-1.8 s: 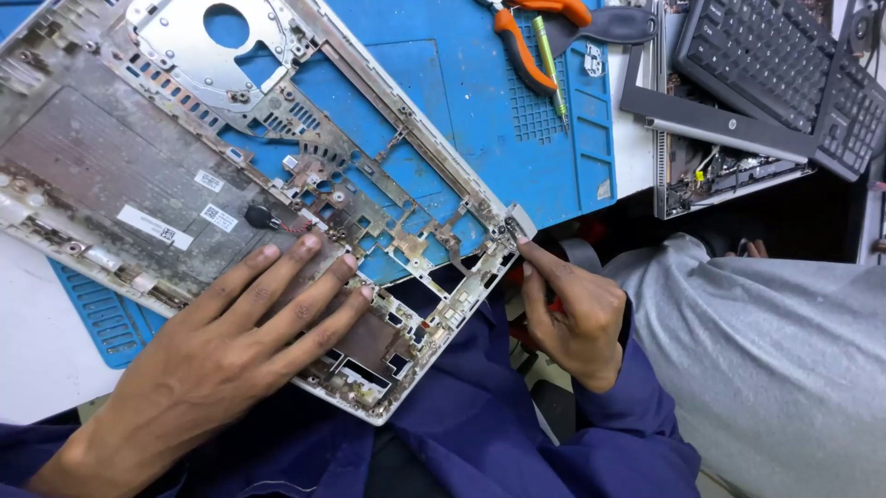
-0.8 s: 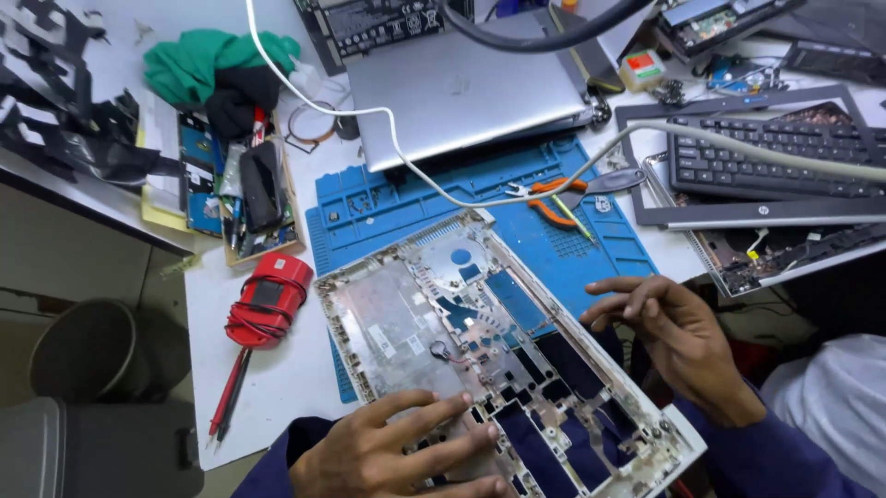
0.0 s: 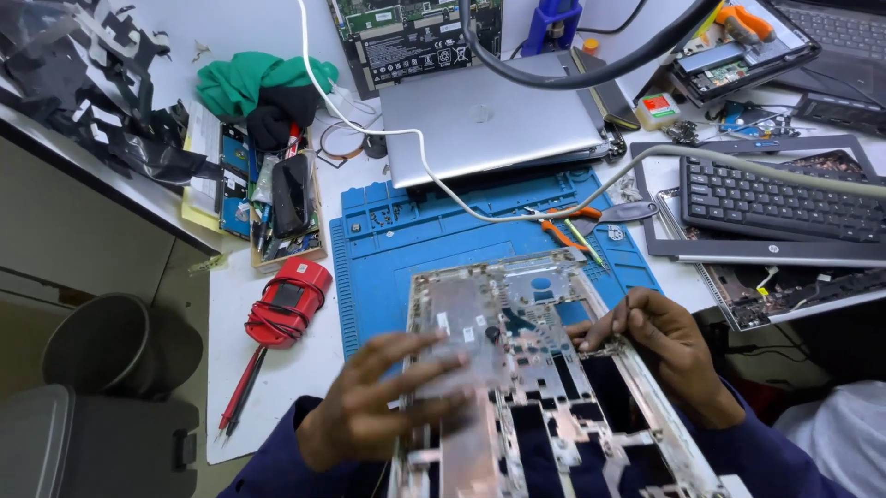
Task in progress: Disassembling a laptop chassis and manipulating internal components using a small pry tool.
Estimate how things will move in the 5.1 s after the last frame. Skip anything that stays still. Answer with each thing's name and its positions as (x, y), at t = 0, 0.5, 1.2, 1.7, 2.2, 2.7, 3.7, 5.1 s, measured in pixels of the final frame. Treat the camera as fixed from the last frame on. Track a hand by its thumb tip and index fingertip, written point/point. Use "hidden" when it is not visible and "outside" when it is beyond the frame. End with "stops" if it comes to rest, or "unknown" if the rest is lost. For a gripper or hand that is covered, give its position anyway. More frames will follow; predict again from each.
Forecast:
silver laptop bottom chassis: (533, 387) (521, 289) (476, 293) (467, 290) (453, 293) (442, 299) stops
small metal pry blade: (620, 288) (629, 284) (532, 330) (496, 365) (422, 394) (410, 393) (407, 402) (410, 402)
left hand: (473, 417)/(469, 391) (363, 273)/(402, 276) (388, 303)/(388, 275) (429, 311)/(405, 269) (428, 311)/(402, 270) (422, 305)/(398, 269) (414, 300)/(404, 274) (415, 300)/(405, 272)
right hand: (631, 314)/(623, 332) (636, 287)/(618, 304) (538, 331)/(538, 345) (507, 356)/(505, 358) (430, 397)/(423, 392) (426, 386)/(410, 386) (418, 398)/(410, 395) (420, 398)/(415, 396)

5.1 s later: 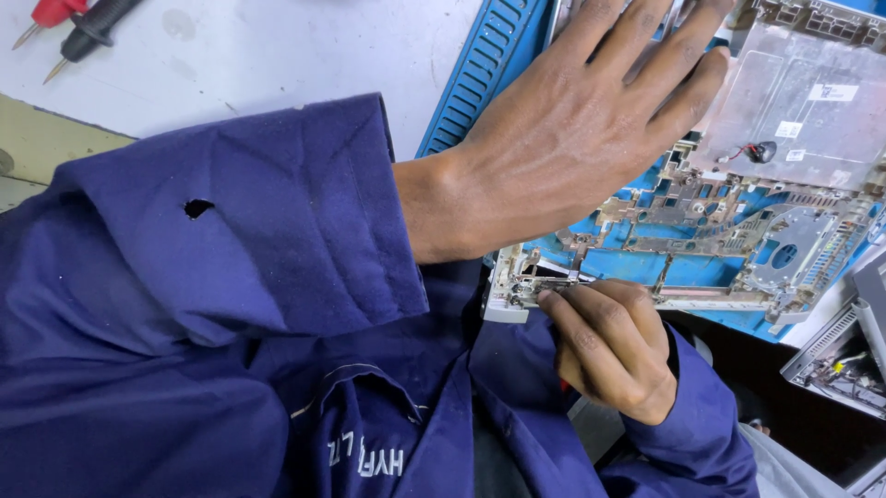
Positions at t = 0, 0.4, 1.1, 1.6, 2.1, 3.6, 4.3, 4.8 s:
silver laptop bottom chassis: (713, 169) (712, 168) (721, 170) (713, 160) (713, 160) (732, 170) (734, 158) (727, 159)
small metal pry blade: (534, 296) (530, 297) (529, 300) (533, 294) (525, 290) (532, 303) (558, 294) (545, 287)
left hand: (648, 102)/(724, 37) (659, 106)/(714, 46) (624, 115)/(731, 36) (654, 100)/(719, 33) (656, 104)/(724, 34) (651, 94)/(727, 43) (662, 90)/(731, 36) (661, 94)/(727, 35)
right hand: (566, 315)/(546, 291) (549, 334)/(543, 296) (538, 298)/(541, 295) (553, 304)/(545, 294) (558, 322)/(537, 291) (535, 311)/(542, 310) (580, 301)/(574, 294) (586, 305)/(558, 286)

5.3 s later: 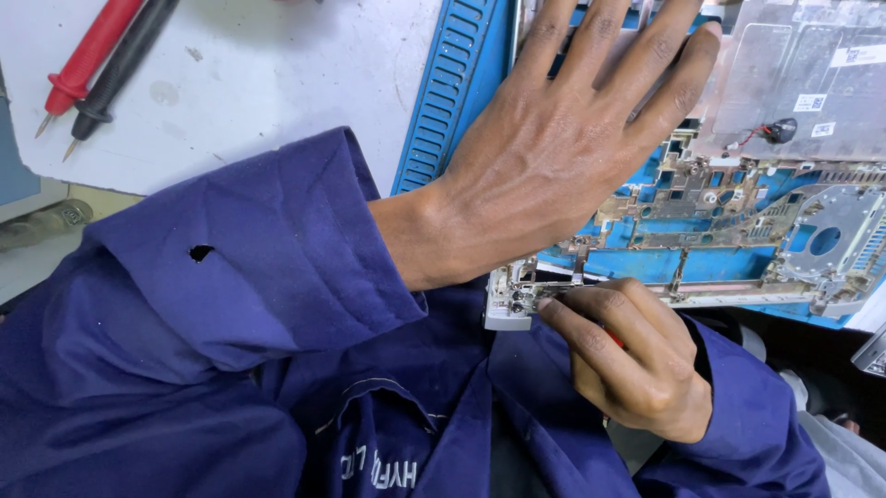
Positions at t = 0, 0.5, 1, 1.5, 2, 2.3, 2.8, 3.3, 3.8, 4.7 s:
right hand: (580, 323)/(546, 304) (580, 327)/(545, 302) (584, 326)/(548, 307) (580, 322)/(544, 301) (588, 319)/(552, 307) (581, 326)/(549, 304) (587, 331)/(553, 306) (580, 326)/(549, 306) (582, 329)/(555, 306) (561, 316)/(555, 305)

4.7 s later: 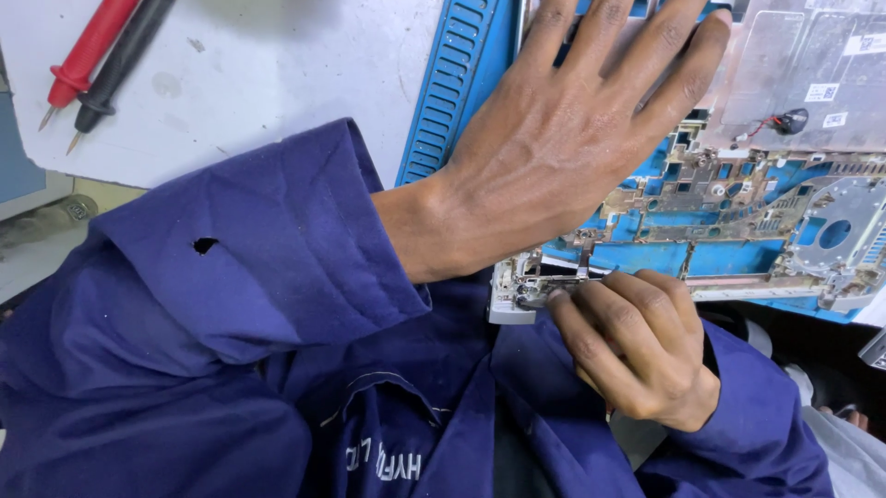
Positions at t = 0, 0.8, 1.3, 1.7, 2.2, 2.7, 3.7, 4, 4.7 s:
silver laptop bottom chassis: (734, 148) (738, 145) (722, 142) (709, 143) (686, 144) (682, 143) (668, 138) (654, 134) (650, 133)
small metal pry blade: (537, 300) (586, 308) (621, 313) (597, 293) (617, 348) (634, 334) (516, 298) (519, 293) (510, 289)
left hand: (654, 77)/(718, 11) (594, 331)/(643, 189) (514, 207)/(581, 186) (504, 207)/(572, 185) (499, 209)/(564, 178) (501, 208)/(560, 178) (505, 219)/(555, 174) (501, 225)/(555, 168) (484, 337)/(554, 176)
right hand: (564, 309)/(557, 298) (632, 336)/(614, 303) (634, 375)/(612, 350) (601, 339)/(603, 328) (606, 339)/(605, 330) (596, 332)/(609, 323) (534, 288)/(535, 299) (538, 287)/(541, 296) (524, 279)/(524, 290)

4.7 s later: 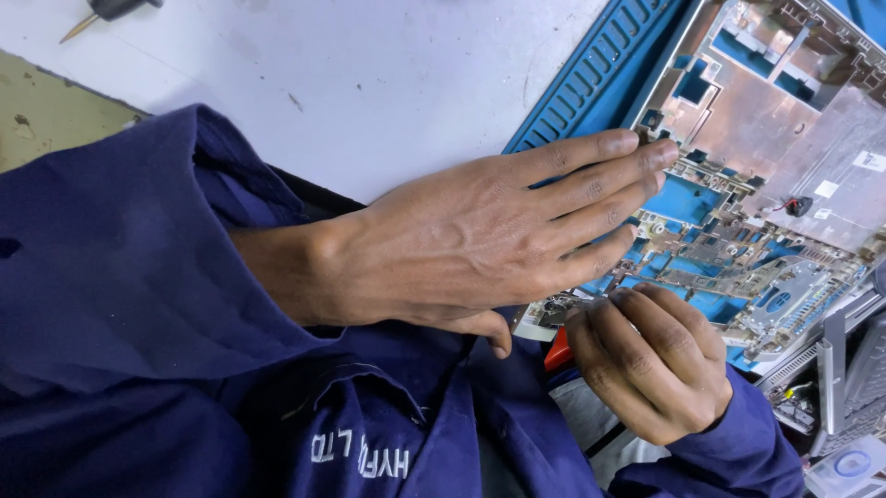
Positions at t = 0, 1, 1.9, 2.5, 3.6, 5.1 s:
small metal pry blade: (561, 313) hidden (588, 321) (568, 317) stops
left hand: (501, 351)/(640, 214) (576, 269)/(632, 205) (503, 336)/(639, 213) (509, 347)/(635, 209) (514, 332)/(626, 206) (556, 295)/(641, 205)
right hand: (578, 307)/(576, 318) (565, 309)/(574, 328) (600, 328)/(601, 328) (571, 340)/(585, 324) (579, 335)/(583, 317) (570, 331)/(577, 327)

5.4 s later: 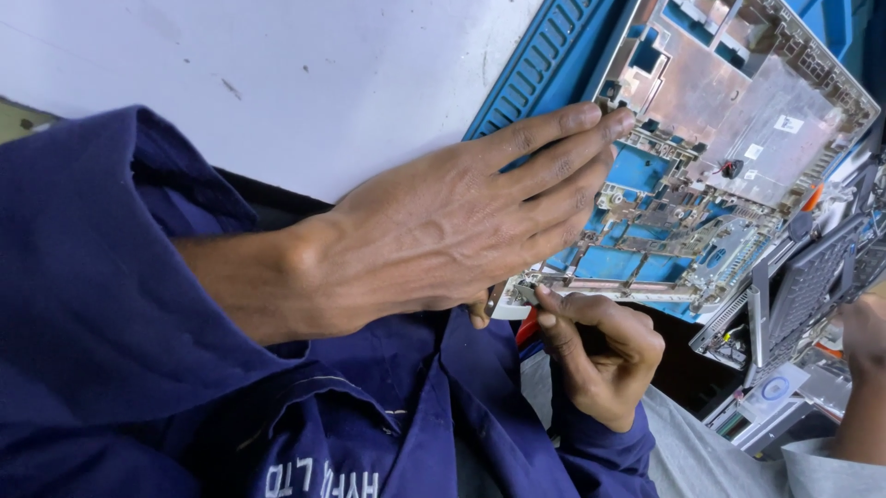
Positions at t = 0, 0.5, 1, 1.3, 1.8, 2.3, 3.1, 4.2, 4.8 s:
silver laptop bottom chassis: (695, 170) (694, 168) (695, 168) (692, 169) (687, 170) (691, 172) (697, 175) (728, 182) (705, 203)
small metal pry blade: (532, 296) (534, 301) (531, 299) (529, 300) (527, 297) (528, 299) (559, 312) (759, 355) (749, 372)
left hand: (524, 273)/(596, 178) (485, 328)/(597, 177) (483, 326)/(594, 182) (492, 326)/(593, 181) (516, 243)/(589, 184) (514, 277)/(585, 184) (509, 285)/(599, 189) (838, 52)/outside (873, 34)/(808, 16)
right hand: (539, 310)/(544, 300) (546, 318)/(548, 315) (538, 315)/(542, 308) (539, 318)/(541, 309) (536, 322)/(536, 314) (536, 322)/(532, 325) (573, 327)/(568, 302) (749, 376)/(767, 346) (741, 390)/(759, 362)

